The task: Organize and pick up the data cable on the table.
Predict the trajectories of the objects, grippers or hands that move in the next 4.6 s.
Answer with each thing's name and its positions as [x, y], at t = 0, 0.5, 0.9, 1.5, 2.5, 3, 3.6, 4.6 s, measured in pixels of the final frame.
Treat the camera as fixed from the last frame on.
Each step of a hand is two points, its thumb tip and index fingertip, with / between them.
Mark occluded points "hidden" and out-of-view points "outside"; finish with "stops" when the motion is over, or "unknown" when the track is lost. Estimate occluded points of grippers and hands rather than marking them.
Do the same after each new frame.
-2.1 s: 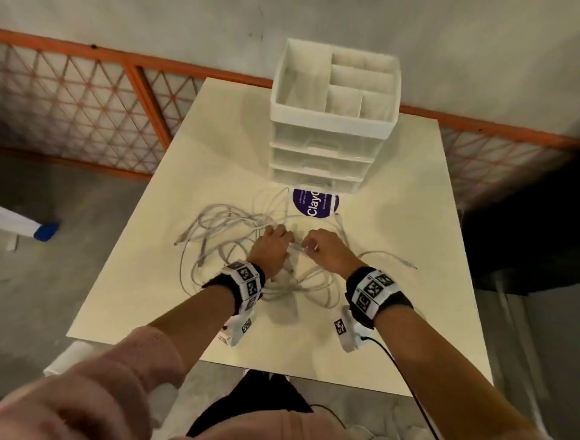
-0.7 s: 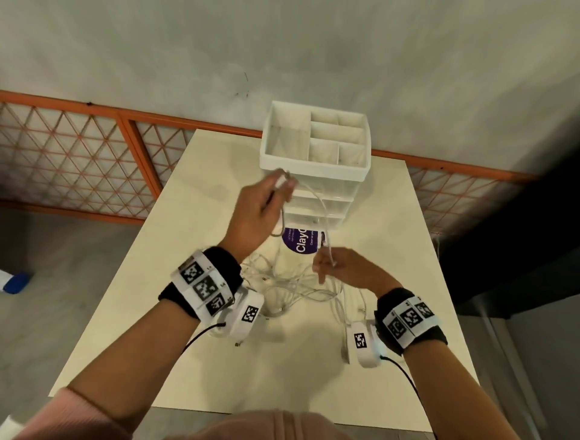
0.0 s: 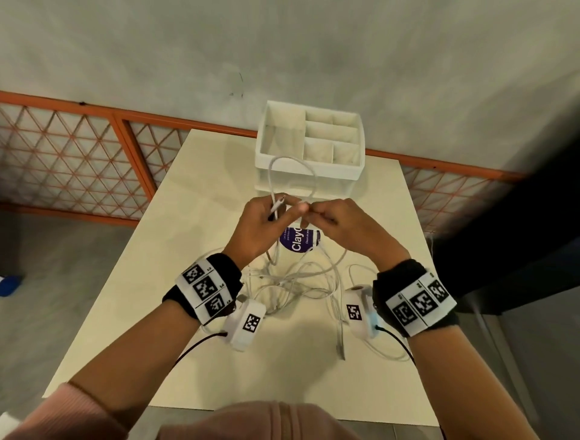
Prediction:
bunch of white data cables: [295, 274] [286, 274] [301, 280] [308, 279] [260, 292] [277, 284] [289, 284] [308, 284]
left hand: [306, 202]/[309, 207] [243, 194]/[242, 213] [292, 224]/[286, 206] [312, 229]/[301, 245] [228, 243]/[236, 257] [263, 213]/[279, 227] [295, 244]/[285, 232] [330, 225]/[312, 158]
right hand: [301, 211]/[300, 227] [335, 228]/[332, 238] [316, 203]/[305, 208] [336, 231]/[333, 231] [253, 284]/[248, 286] [260, 242]/[261, 228] [315, 234]/[323, 238] [324, 211]/[329, 234]

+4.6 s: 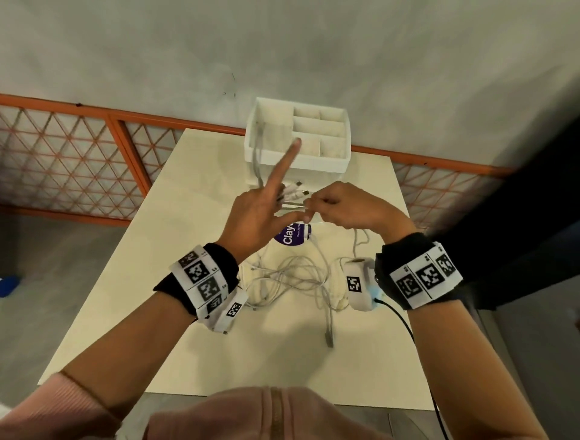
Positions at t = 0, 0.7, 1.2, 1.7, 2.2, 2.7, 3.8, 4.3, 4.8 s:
bunch of white data cables: [292, 268] [287, 268] [279, 283] [261, 289] [260, 286] [264, 285] [255, 272] [264, 283] [262, 279]
left hand: [312, 211]/[292, 146] [246, 177]/[241, 184] [242, 287]/[227, 291] [233, 367]/[216, 367] [257, 337]/[251, 328] [269, 234]/[269, 246] [207, 202]/[207, 222] [265, 239]/[260, 253] [220, 229]/[216, 245]
right hand: [307, 198]/[312, 221] [355, 224]/[349, 236] [355, 277]/[346, 283] [351, 334]/[336, 332] [319, 284]/[322, 282] [267, 241]/[272, 242] [306, 188]/[304, 185] [272, 234]/[278, 230] [328, 205]/[327, 211]

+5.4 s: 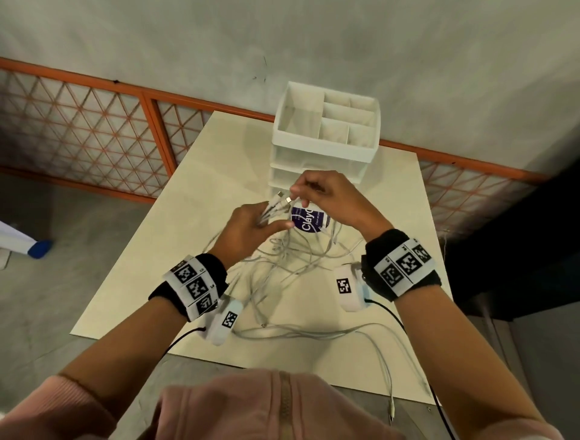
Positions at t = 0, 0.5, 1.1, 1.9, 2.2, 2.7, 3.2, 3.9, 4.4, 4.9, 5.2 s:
bunch of white data cables: [285, 263] [288, 261] [291, 262] [290, 260] [294, 246] [306, 266] [300, 272] [275, 283] [282, 267] [278, 265] [285, 265]
left hand: [291, 221]/[270, 231] [240, 189]/[236, 195] [267, 198]/[241, 165] [244, 187]/[242, 183] [256, 217]/[251, 217] [258, 272]/[253, 268] [268, 313]/[271, 317] [236, 287]/[236, 300] [255, 202]/[250, 215] [203, 182]/[207, 199] [249, 198]/[243, 206]
right hand: [291, 189]/[292, 197] [347, 225]/[346, 231] [313, 191]/[318, 188] [343, 247]/[347, 254] [374, 194]/[370, 200] [386, 260]/[379, 255] [350, 281]/[341, 283] [272, 272]/[270, 269] [262, 221]/[266, 212] [293, 244]/[303, 250] [306, 212]/[323, 210]

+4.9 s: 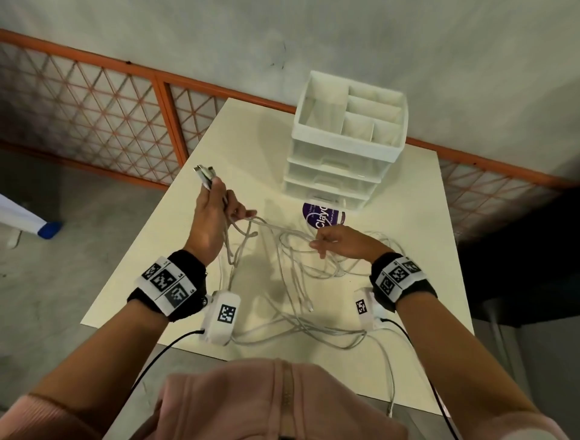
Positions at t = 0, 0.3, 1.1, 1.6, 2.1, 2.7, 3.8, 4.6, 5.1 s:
bunch of white data cables: [295, 268] [303, 268] [306, 281] [317, 289] [319, 289] [325, 288] [319, 292] [318, 287] [318, 286]
left hand: [221, 177]/[225, 196] [269, 197]/[261, 205] [219, 207]/[209, 207] [288, 204]/[288, 198] [256, 207]/[239, 189] [284, 212]/[275, 220] [286, 256]/[266, 268] [273, 189]/[280, 205] [244, 174]/[243, 196]
right hand: [309, 244]/[320, 251] [325, 213]/[344, 212] [370, 200]/[368, 214] [327, 221]/[332, 232] [379, 211]/[373, 217] [365, 230]/[368, 248] [373, 262]/[375, 265] [295, 243]/[304, 248] [364, 205]/[378, 214]

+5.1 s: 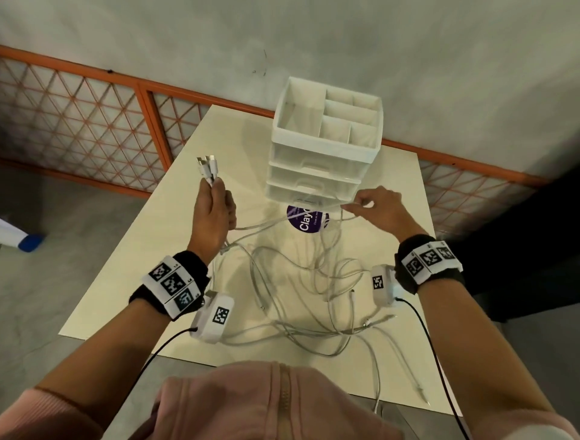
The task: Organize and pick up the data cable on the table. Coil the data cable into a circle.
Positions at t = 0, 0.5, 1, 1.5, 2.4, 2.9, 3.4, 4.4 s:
bunch of white data cables: [299, 286] [304, 288] [304, 289] [305, 286] [309, 287] [306, 284] [281, 280] [299, 249]
left hand: [221, 177]/[220, 198] [258, 196]/[242, 205] [280, 209]/[278, 205] [257, 206]/[252, 203] [260, 201]/[258, 202] [247, 197]/[232, 206] [288, 159]/[275, 184] [221, 123]/[226, 157]
right hand: [343, 205]/[356, 213] [319, 209]/[332, 210] [283, 231]/[277, 245] [350, 209]/[367, 230] [320, 216]/[326, 228] [384, 252]/[389, 251] [247, 258]/[246, 216] [307, 237]/[309, 236]

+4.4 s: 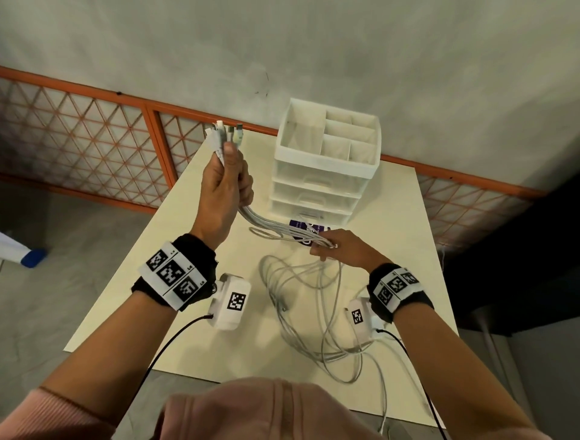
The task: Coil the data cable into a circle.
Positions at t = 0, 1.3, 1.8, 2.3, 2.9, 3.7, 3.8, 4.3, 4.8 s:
bunch of white data cables: [304, 263] [309, 272] [309, 262] [316, 262] [320, 216] [316, 175] [310, 170] [309, 146] [283, 198]
left hand: [230, 144]/[235, 176] [278, 144]/[276, 171] [266, 145]/[255, 173] [290, 190]/[278, 202] [264, 178]/[236, 156] [272, 139]/[264, 161] [260, 136]/[252, 156] [241, 128]/[235, 150] [249, 176]/[245, 189]
right hand: [310, 251]/[312, 250] [296, 249]/[287, 201] [301, 243]/[313, 252] [297, 217]/[311, 224] [326, 206]/[340, 205] [341, 225]/[345, 231] [342, 233]/[351, 238] [354, 187]/[356, 196] [289, 246]/[300, 222]

